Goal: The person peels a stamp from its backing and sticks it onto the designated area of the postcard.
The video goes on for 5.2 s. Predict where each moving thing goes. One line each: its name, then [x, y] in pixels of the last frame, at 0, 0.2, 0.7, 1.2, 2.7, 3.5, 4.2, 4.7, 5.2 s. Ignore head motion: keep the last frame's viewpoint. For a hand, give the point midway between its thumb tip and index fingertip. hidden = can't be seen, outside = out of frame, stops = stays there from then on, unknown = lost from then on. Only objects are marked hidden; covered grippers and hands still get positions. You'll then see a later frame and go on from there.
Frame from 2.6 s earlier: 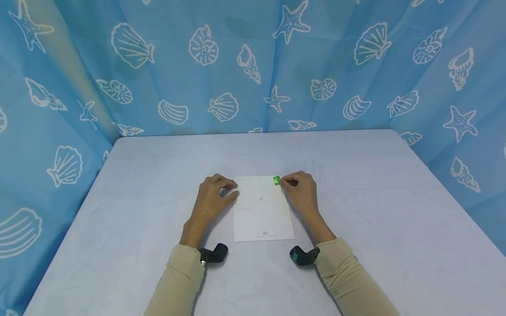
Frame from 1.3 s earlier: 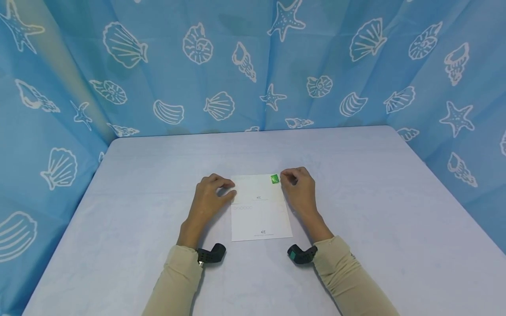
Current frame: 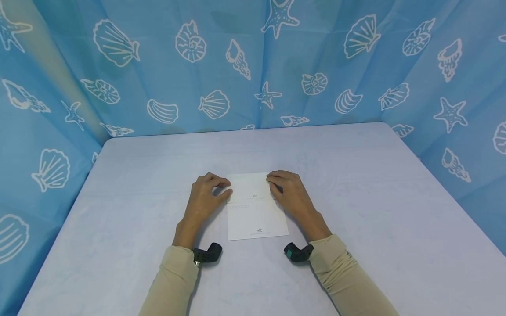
right hand: [272, 180] [273, 177] [273, 179] [273, 176] [277, 180] [284, 182] [292, 185] [298, 186] [299, 188]

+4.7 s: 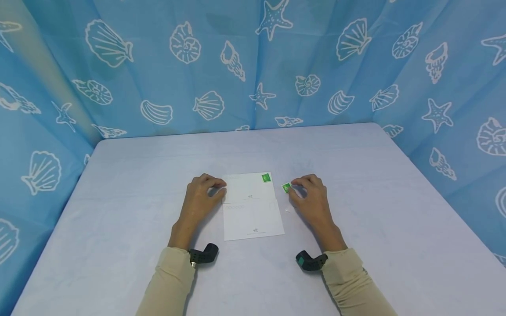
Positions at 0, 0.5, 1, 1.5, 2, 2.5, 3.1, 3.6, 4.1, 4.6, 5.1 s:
green postage stamp: [287, 187] [287, 189] [288, 186] [288, 185] [288, 181] [284, 177] [278, 170] [275, 164] [271, 159] [269, 158] [267, 158]
left hand: [230, 186] [230, 186] [230, 182] [232, 181] [234, 177] [239, 175] [244, 170] [249, 165] stops
right hand: [293, 186] [294, 188] [295, 185] [295, 183] [295, 181] [291, 176] [286, 168] [282, 163] [278, 158] stops

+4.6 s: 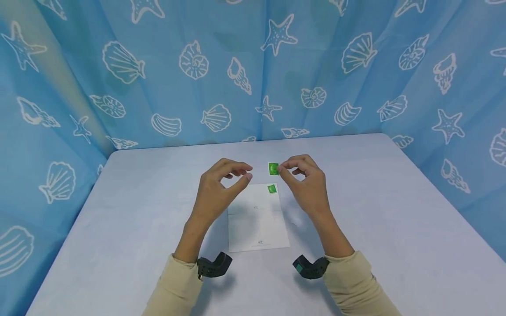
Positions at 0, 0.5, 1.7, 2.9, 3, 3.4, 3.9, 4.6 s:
green postage stamp: [274, 169] [271, 169] [264, 170] [254, 169] [255, 168] [258, 171] [256, 172] [253, 170]
right hand: [281, 167] [280, 167] [273, 169] [264, 172] [265, 171] [265, 173] [270, 171] [292, 165]

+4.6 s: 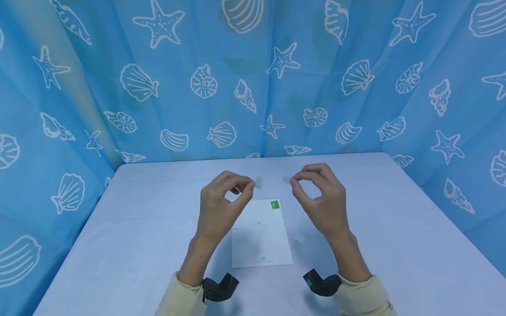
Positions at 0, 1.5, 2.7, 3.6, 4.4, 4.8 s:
green postage stamp: [258, 183] [256, 182] [261, 184] [265, 186] [269, 190] [276, 185]
small white stamp backing paper: [287, 180] [295, 221] hidden hidden hidden hidden
left hand: [257, 183] [255, 182] [260, 184] [264, 187] stops
right hand: [295, 179] [301, 214] [294, 188] [273, 193] [279, 190] [286, 185]

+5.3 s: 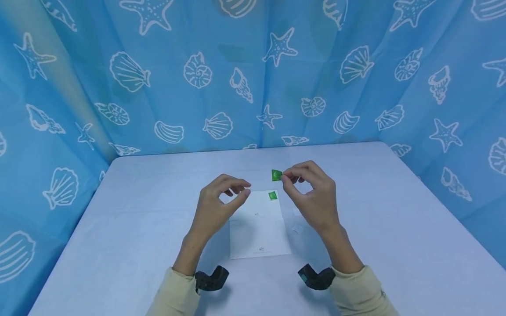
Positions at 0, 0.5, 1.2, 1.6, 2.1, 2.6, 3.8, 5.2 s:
green postage stamp: [277, 176] [276, 175] [277, 175] [277, 175] [279, 175] [282, 178] [291, 192] [291, 202]
left hand: [253, 187] [245, 192] [241, 207] [240, 214] [238, 222] stops
right hand: [286, 176] [285, 176] [287, 175] [286, 175] [287, 175] [290, 179] [298, 193] [299, 203]

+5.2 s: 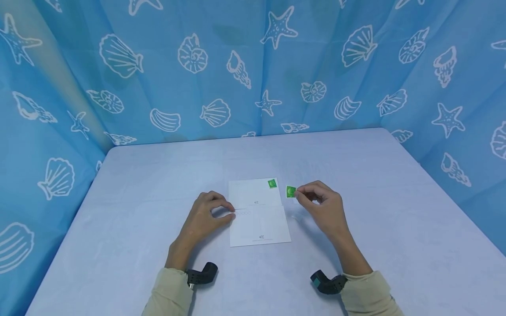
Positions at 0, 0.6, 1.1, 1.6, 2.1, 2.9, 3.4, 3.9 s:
green postage stamp: [291, 191] [289, 194] [288, 198] [286, 200] [285, 201] [282, 205] [280, 208] [279, 212]
right hand: [298, 192] [296, 195] [295, 198] [293, 200] [291, 201] [289, 204] [288, 207] [287, 210]

